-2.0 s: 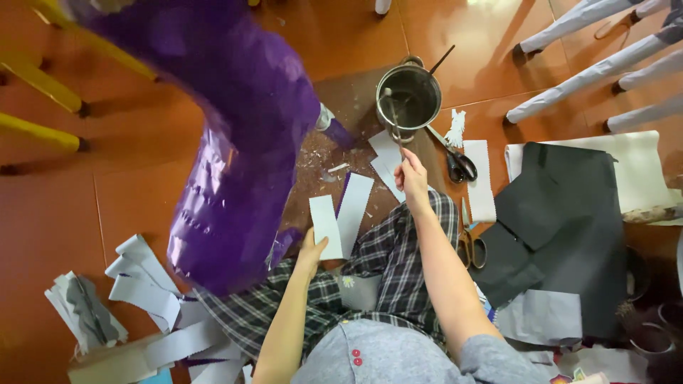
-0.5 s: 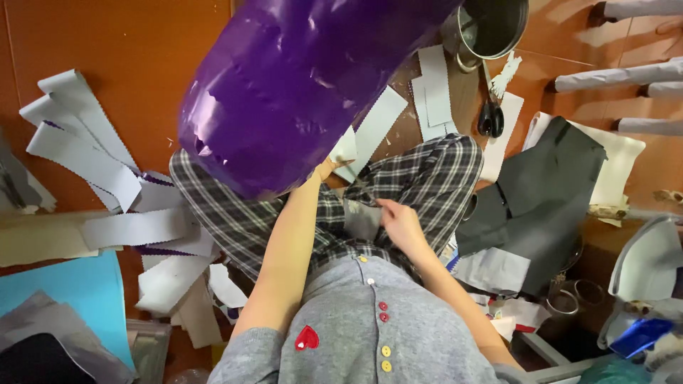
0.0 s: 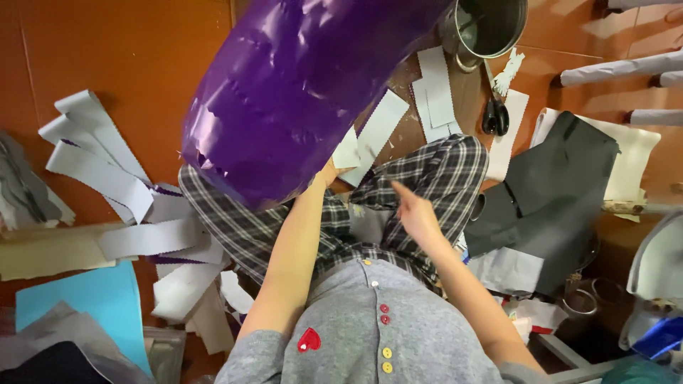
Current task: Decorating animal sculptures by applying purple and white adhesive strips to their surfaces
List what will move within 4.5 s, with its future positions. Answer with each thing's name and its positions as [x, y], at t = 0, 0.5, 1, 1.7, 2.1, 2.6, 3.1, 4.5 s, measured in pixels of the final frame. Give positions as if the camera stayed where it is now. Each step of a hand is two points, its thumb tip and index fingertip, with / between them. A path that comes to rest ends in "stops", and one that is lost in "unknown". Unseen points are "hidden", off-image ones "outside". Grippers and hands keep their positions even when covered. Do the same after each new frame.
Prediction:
thin glue brush: [379, 176] [351, 122] [365, 122] [499, 38] hidden hidden hidden hidden
purple and white paper strip: [346, 149] [344, 137] [341, 125] [369, 119] [439, 137] hidden hidden hidden
left hand: [333, 141]/[343, 139] [346, 134]/[332, 138] [337, 136]/[333, 139] [370, 147]/[371, 147] [450, 169]/[455, 165] unknown
right hand: [400, 206]/[388, 184] [361, 144]/[352, 127] [378, 151]/[370, 128] [497, 75]/[489, 66] [461, 128]/[464, 123] unknown

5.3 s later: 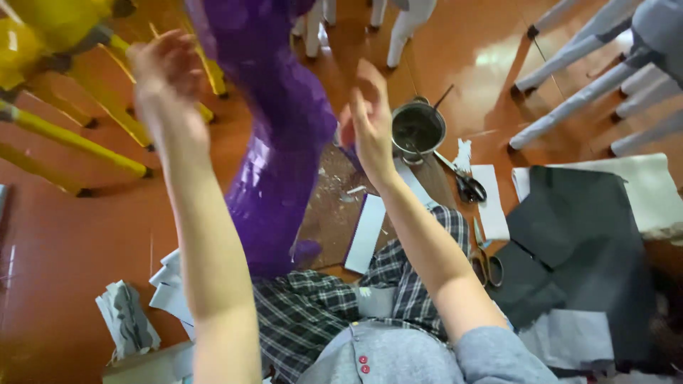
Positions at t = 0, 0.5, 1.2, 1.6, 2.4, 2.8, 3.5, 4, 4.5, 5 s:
thin dark glue brush: [441, 99] [441, 99] [437, 109] [435, 115] [400, 164] [395, 173] [332, 225] [351, 256] [330, 210] [329, 195]
purple and white paper strip: [365, 233] [370, 227] [369, 228] [367, 224] [351, 230] [342, 233] [356, 247] [347, 246] [340, 239] [332, 228]
left hand: [131, 47]/[176, 34] [361, 251]/[357, 245] [360, 256]/[352, 243] [360, 247]/[352, 242] [342, 247]/[332, 243] [341, 241]/[342, 239] [343, 245]/[344, 258] [339, 246]/[340, 253] [346, 241]/[335, 247] [338, 244]/[335, 250]
right hand: [353, 95]/[358, 69] [386, 232]/[382, 229] [442, 116]/[443, 113] [452, 126]/[455, 125] [407, 178]/[399, 181] [409, 192]/[407, 187] [364, 243]/[351, 229] [390, 286]/[383, 277] [361, 232]/[351, 221] [358, 225]/[348, 213]

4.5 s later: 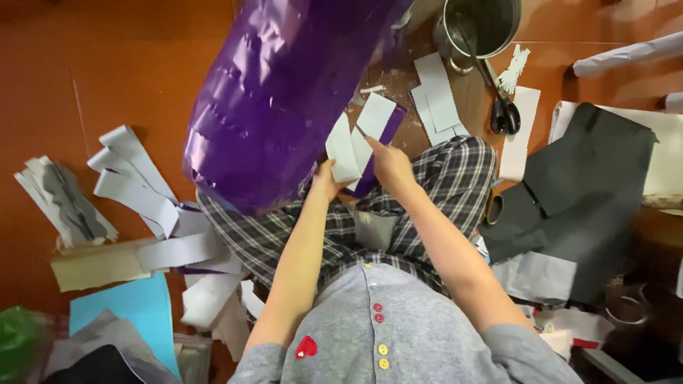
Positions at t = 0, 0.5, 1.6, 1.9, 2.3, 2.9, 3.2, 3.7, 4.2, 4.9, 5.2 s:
thin dark glue brush: [362, 132] [357, 109] [477, 97] [512, 35] [563, 38] stops
purple and white paper strip: [341, 149] [336, 135] [350, 126] [386, 146] [427, 153] [413, 108] [393, 13] hidden hidden hidden hidden
left hand: [353, 157]/[335, 158] [343, 161]/[336, 163] [351, 171]/[351, 164] [373, 159]/[376, 158] [404, 175]/[407, 167] [298, 138]/[287, 125] [111, 71]/[93, 41] unknown
right hand: [379, 154]/[367, 137] [372, 142]/[363, 122] [469, 117]/[472, 104] [474, 65]/[499, 57] [481, 69]/[512, 47] [458, 128]/[462, 109] [543, 33]/[542, 36] unknown

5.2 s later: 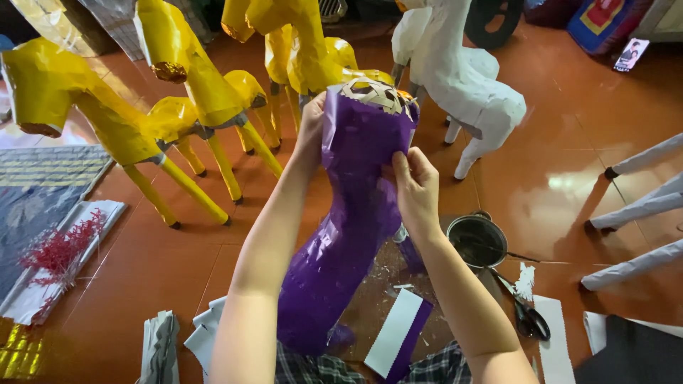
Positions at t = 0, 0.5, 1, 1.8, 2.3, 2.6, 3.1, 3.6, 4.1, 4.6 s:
purple paper horse sculpture: [347, 222] [347, 222] [347, 222] [347, 222] [347, 222] [347, 222] [347, 222] [347, 222] [363, 223] [380, 202]
left hand: [344, 97]/[346, 103] [344, 100]/[346, 113] [348, 121]/[346, 126] [334, 111]/[340, 112] [329, 92]/[360, 106] [323, 97]/[347, 107] [335, 150]/[316, 112] [261, 336]/[311, 358] [328, 323]/[337, 317] [370, 300]/[354, 282]
right hand: [396, 152]/[389, 164] [388, 152]/[384, 163] [387, 149]/[384, 163] [414, 144]/[417, 140] [418, 113]/[431, 102] [417, 138]/[432, 120] [387, 144]/[410, 117] [411, 223]/[407, 220] [398, 253]/[395, 240] [345, 277]/[361, 261]

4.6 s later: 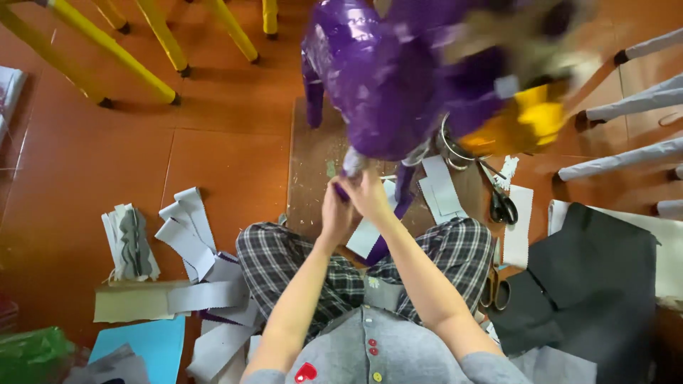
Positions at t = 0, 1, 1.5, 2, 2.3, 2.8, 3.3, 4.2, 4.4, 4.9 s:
purple paper horse sculpture: [379, 80] [387, 19] [428, 25] stops
thin glue brush: hidden hidden [472, 136] [453, 147] [462, 156] [401, 225] [355, 200] [375, 231] [358, 191] [363, 189]
purple and white paper strip: [366, 233] [366, 233] [366, 233] [366, 233] [368, 211] [351, 204] stops
left hand: [357, 196]/[340, 178] [346, 146]/[335, 123] [360, 210]/[341, 205] [356, 234]/[351, 233] [347, 228]/[346, 227] [346, 226]/[341, 228] [350, 228]/[347, 231] [344, 229]/[338, 232] stops
right hand: [334, 176]/[352, 157] [397, 137]/[414, 112] [466, 157]/[471, 145] [453, 180]/[456, 166] [462, 177]/[455, 172] [407, 230]/[406, 225] [374, 231]/[367, 214] [391, 257]/[388, 250] [371, 214]/[364, 202] [370, 210]/[363, 198]

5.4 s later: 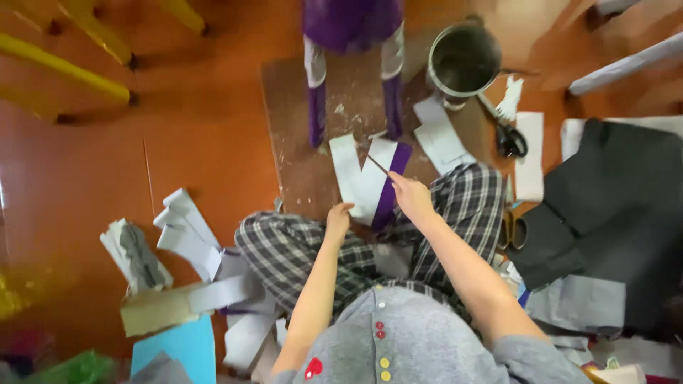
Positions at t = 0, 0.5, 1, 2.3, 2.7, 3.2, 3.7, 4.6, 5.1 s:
thin glue brush: [379, 166] [463, 95] hidden hidden hidden hidden hidden hidden hidden
purple and white paper strip: [347, 176] [352, 177] [380, 215] outside outside outside outside outside hidden
left hand: [345, 213]/[352, 204] [343, 191]/[342, 184] [374, 203]/[369, 182] outside outside outside outside outside outside
right hand: [392, 184]/[387, 173] [470, 115]/[467, 91] [382, 195]/[384, 195] outside outside outside outside outside outside

